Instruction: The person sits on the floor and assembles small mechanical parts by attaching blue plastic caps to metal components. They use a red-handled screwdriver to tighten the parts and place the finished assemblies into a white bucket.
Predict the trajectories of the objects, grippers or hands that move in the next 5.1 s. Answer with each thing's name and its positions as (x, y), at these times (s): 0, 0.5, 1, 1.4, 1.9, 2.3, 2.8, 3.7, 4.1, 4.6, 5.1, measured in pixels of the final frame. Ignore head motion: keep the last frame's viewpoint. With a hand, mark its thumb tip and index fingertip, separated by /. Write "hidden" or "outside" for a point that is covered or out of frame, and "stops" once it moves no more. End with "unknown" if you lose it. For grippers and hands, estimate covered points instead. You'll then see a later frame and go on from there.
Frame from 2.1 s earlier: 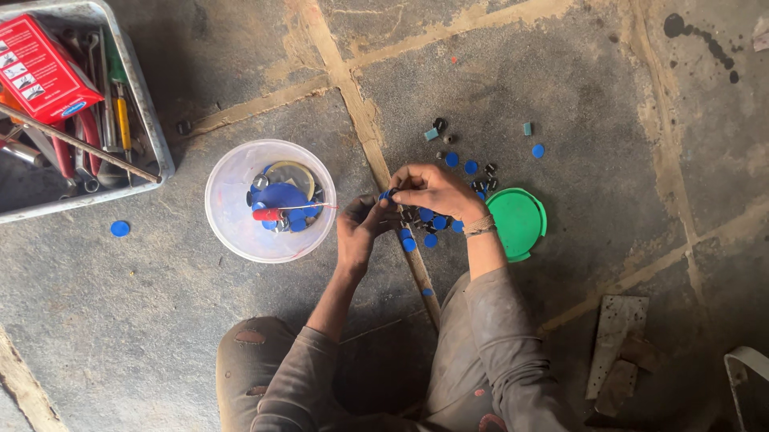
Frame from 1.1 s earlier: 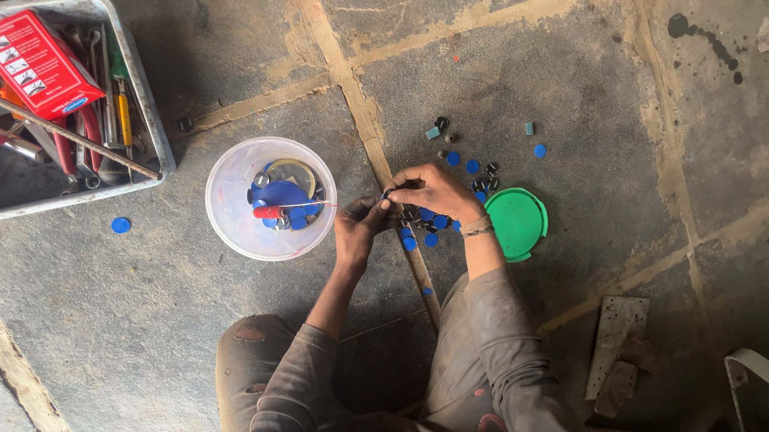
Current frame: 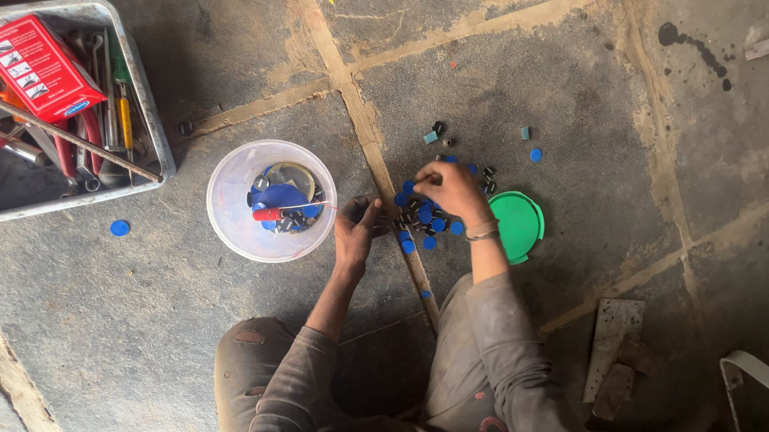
bunch of blue caps and metal parts: (361, 211) (360, 210) (360, 212) (360, 211) (360, 211) (363, 213) (372, 203) (373, 202) (374, 202) (382, 209) (380, 205)
blue plastic cap: (401, 199) (401, 199) (401, 199) (394, 202) (393, 194) (385, 198) (378, 197) (379, 196) (379, 195) (389, 204) (385, 199)
small black metal roller: hidden hidden hidden hidden hidden hidden hidden hidden hidden (411, 198) (389, 202)
right hand: (416, 187)/(420, 177) (410, 192)/(420, 183) (396, 205)/(402, 192) (396, 207)/(398, 195) (394, 200)/(397, 192) (390, 204)/(388, 196) (414, 209)/(422, 192) (407, 220)/(415, 199) (408, 210)/(415, 189) (408, 199)/(418, 190) (392, 202)/(393, 195)

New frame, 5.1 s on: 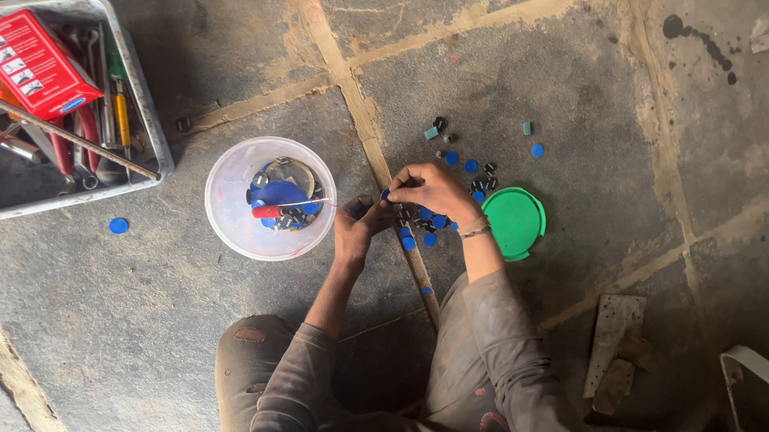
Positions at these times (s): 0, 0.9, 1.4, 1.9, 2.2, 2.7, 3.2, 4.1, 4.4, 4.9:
handful of blue caps: hidden hidden hidden hidden hidden (429, 203) (420, 209) (400, 194) (402, 190) (396, 192)
left hand: (382, 202)/(383, 204) (372, 201)/(367, 202) (374, 201)/(370, 201) (380, 202)/(378, 204) (377, 200)/(375, 203) (382, 201)/(377, 204) (384, 206)/(374, 197) (376, 207)/(376, 195) (379, 202)/(380, 198) (391, 209)/(381, 206)
right hand: (392, 198)/(394, 192) (410, 215)/(416, 198) (401, 198)/(405, 189) (387, 210)/(392, 197) (398, 207)/(405, 194) (428, 217)/(436, 192) (420, 217)/(426, 200) (402, 193)/(397, 191) (402, 186)/(397, 186) (394, 188)/(388, 188)

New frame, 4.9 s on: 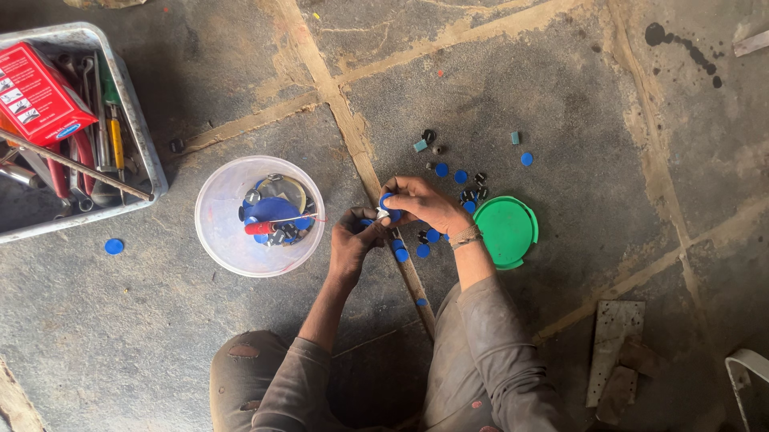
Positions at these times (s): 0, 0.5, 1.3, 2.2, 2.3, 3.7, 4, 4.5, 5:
left hand: (384, 220)/(375, 218) (377, 219)/(374, 221) (368, 221)/(364, 206) (373, 214)/(371, 218) (372, 216)/(368, 219) (366, 215)/(362, 219) (368, 218)/(363, 209) (373, 214)/(370, 214) (373, 216)/(368, 217)

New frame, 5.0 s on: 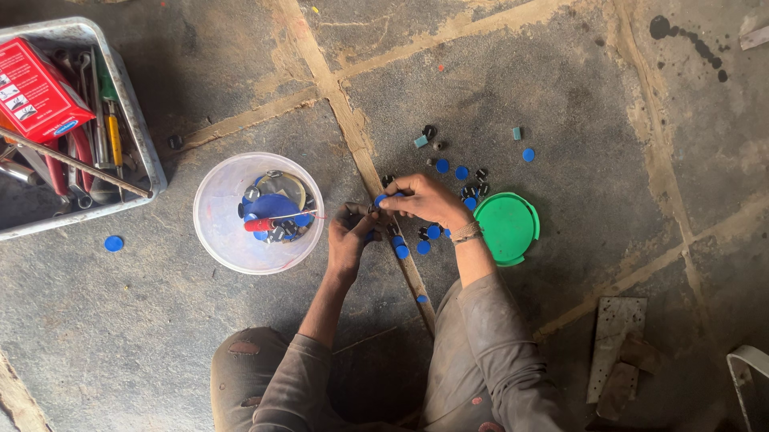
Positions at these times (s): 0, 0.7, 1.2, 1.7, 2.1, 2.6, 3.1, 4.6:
handful of blue caps: (383, 200) (415, 177) (407, 179) (394, 193) (394, 189) (386, 193) hidden hidden
left hand: (374, 213)/(368, 213) (370, 212)/(363, 213) (370, 213)/(370, 199) (358, 207)/(367, 202) (369, 213)/(367, 205) (365, 215)/(365, 204) (365, 208)/(371, 207) (370, 214)/(364, 211)
right hand: (383, 206)/(384, 206) (395, 181)/(402, 177) (386, 185)/(396, 179) (376, 206)/(377, 204) (380, 195)/(375, 194) (388, 194)/(380, 189) (375, 207)/(379, 208) (393, 181)/(391, 177)

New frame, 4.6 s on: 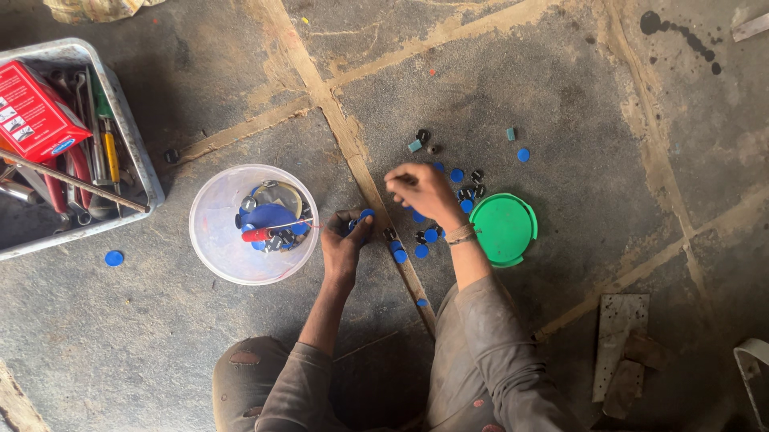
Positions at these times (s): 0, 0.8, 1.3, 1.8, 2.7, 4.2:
small teal block: (415, 146) (415, 146) (415, 146) (415, 162) hidden hidden
black metal roller: (422, 136) (422, 136) (422, 136) (408, 146) (402, 147) hidden
right hand: (390, 185)/(387, 182) (435, 159)/(438, 153) (420, 158)/(438, 129) (404, 169)/(408, 158) (407, 162)/(408, 137) (383, 197)/(391, 191)

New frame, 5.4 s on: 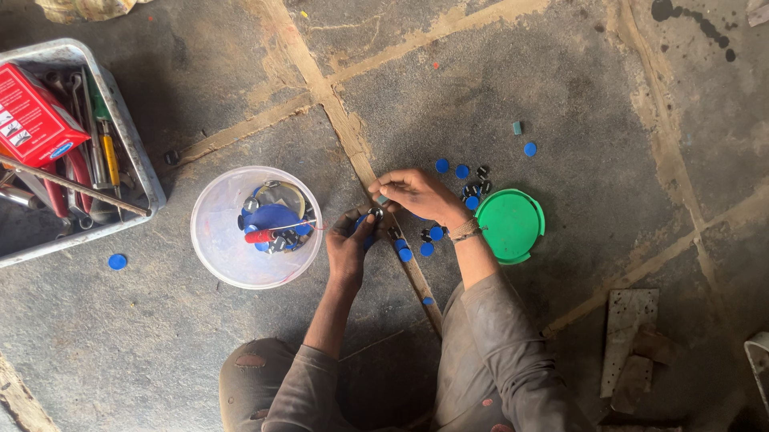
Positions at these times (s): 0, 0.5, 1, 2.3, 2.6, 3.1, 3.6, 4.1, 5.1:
left hand: (370, 218)/(370, 211) (360, 213)/(371, 204) (370, 218)/(371, 212) (366, 219)/(366, 198) (369, 216)/(369, 206) (363, 215)/(364, 205) (372, 220)/(360, 198) (359, 214)/(362, 200) (381, 223)/(379, 198)
right hand: (380, 190)/(372, 190) (380, 207)/(384, 203) (376, 207)/(372, 205) (378, 213)/(378, 208) (373, 216)/(378, 210) (381, 204)/(379, 203) (375, 215)/(379, 206) (374, 212)/(374, 204) (346, 196)/(331, 169)

